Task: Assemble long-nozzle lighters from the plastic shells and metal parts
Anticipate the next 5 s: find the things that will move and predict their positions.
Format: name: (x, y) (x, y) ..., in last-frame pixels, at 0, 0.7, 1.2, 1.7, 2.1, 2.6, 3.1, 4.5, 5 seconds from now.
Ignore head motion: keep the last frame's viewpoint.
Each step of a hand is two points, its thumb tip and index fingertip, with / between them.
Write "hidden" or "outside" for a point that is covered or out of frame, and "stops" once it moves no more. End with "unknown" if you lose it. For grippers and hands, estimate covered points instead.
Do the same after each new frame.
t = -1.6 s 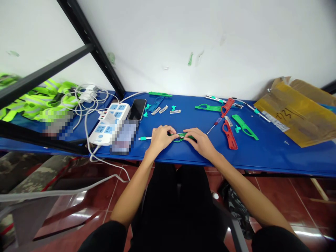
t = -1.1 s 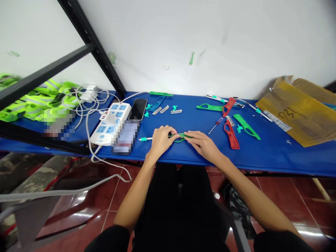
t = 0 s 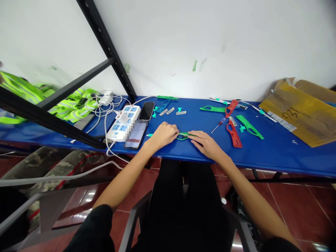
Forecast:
green plastic lighter shell half: (185, 136) (184, 136) (188, 134) (191, 132) stops
metal nozzle tube with teal tip: (160, 135) (163, 135) (172, 129) (172, 129) (172, 129) (172, 129) (172, 129) (165, 129) (165, 129)
small teal plastic trigger: (180, 109) (180, 109) (180, 109) (180, 110) (178, 110) (187, 119) (184, 134) (185, 132) (186, 131)
left hand: (177, 134)/(178, 136) (178, 132)/(177, 133) (181, 113)/(179, 117) (178, 110)/(184, 109) (177, 111)/(181, 110) (187, 121)/(191, 120) (183, 134)/(185, 133) (182, 129)/(183, 130) (184, 128)/(181, 130)
right hand: (192, 141)/(184, 136) (192, 141)/(184, 136) (194, 140)/(188, 135) (192, 122)/(193, 124) (190, 126)/(189, 128) (190, 134)/(189, 126) (189, 137)/(188, 129) stops

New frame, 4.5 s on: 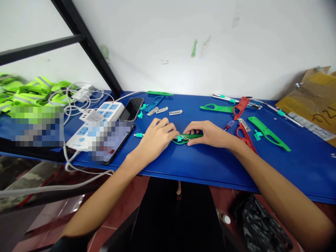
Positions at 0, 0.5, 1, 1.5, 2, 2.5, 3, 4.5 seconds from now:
left hand: (175, 134)/(177, 136) (178, 133)/(175, 135) (178, 136)/(174, 136) (179, 134)/(174, 134) (181, 135)/(177, 135) (181, 134)/(178, 134) (183, 134)/(178, 135) (180, 136)/(177, 136)
right hand: (185, 146)/(184, 137) (185, 145)/(185, 136) (185, 146)/(185, 137) (185, 145)/(185, 136) (187, 144)/(185, 137) (190, 140)/(191, 138) (189, 140)/(190, 140) (188, 141)/(187, 141)

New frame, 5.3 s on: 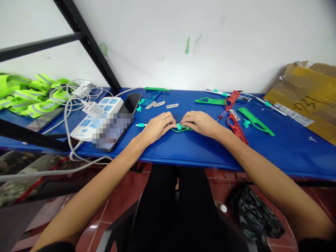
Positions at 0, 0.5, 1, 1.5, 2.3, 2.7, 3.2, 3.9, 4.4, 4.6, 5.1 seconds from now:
right hand: (183, 123)/(180, 126) (182, 122)/(183, 123) (183, 122)/(182, 121) (186, 131)/(184, 126) (185, 126)/(185, 128) (184, 126)/(185, 129) (183, 127)/(184, 129) (181, 126)/(182, 128) (182, 127)/(182, 128) (181, 126)/(181, 129) (179, 121)/(180, 123)

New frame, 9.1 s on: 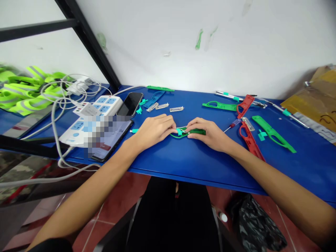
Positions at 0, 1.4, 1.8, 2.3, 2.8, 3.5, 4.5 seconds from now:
left hand: (179, 130)/(173, 129) (178, 127)/(174, 131) (179, 129)/(175, 130) (182, 130)/(176, 130) (175, 131)/(178, 129) (171, 128)/(174, 129) (169, 131)/(172, 133)
right hand: (187, 135)/(185, 134) (186, 134)/(189, 135) (187, 135)/(188, 136) (187, 135)/(187, 132) (187, 135)/(178, 133) (184, 137)/(177, 133) (184, 137)/(175, 131)

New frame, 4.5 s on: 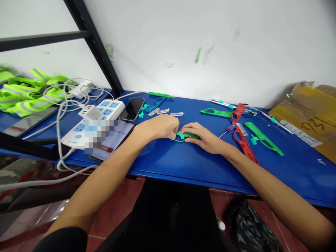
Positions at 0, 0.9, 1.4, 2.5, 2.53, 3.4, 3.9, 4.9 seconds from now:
green plastic lighter shell half: (187, 137) (185, 136) (183, 136) (184, 135) (184, 135) (184, 133) (184, 133) (181, 132)
metal nozzle tube with teal tip: hidden (156, 136) (156, 137) hidden hidden hidden (168, 133) (168, 130)
left hand: (170, 134)/(173, 136) (173, 130)/(173, 132) (168, 134)/(171, 136) (171, 130)/(171, 135) (170, 131)/(171, 135) (169, 131)/(173, 131) (168, 131)/(172, 133) (166, 130)/(167, 132)
right hand: (185, 140)/(176, 134) (185, 141)/(177, 132) (178, 139)/(172, 134) (179, 138)/(176, 134) (179, 138)/(177, 134) (181, 137)/(181, 133) stops

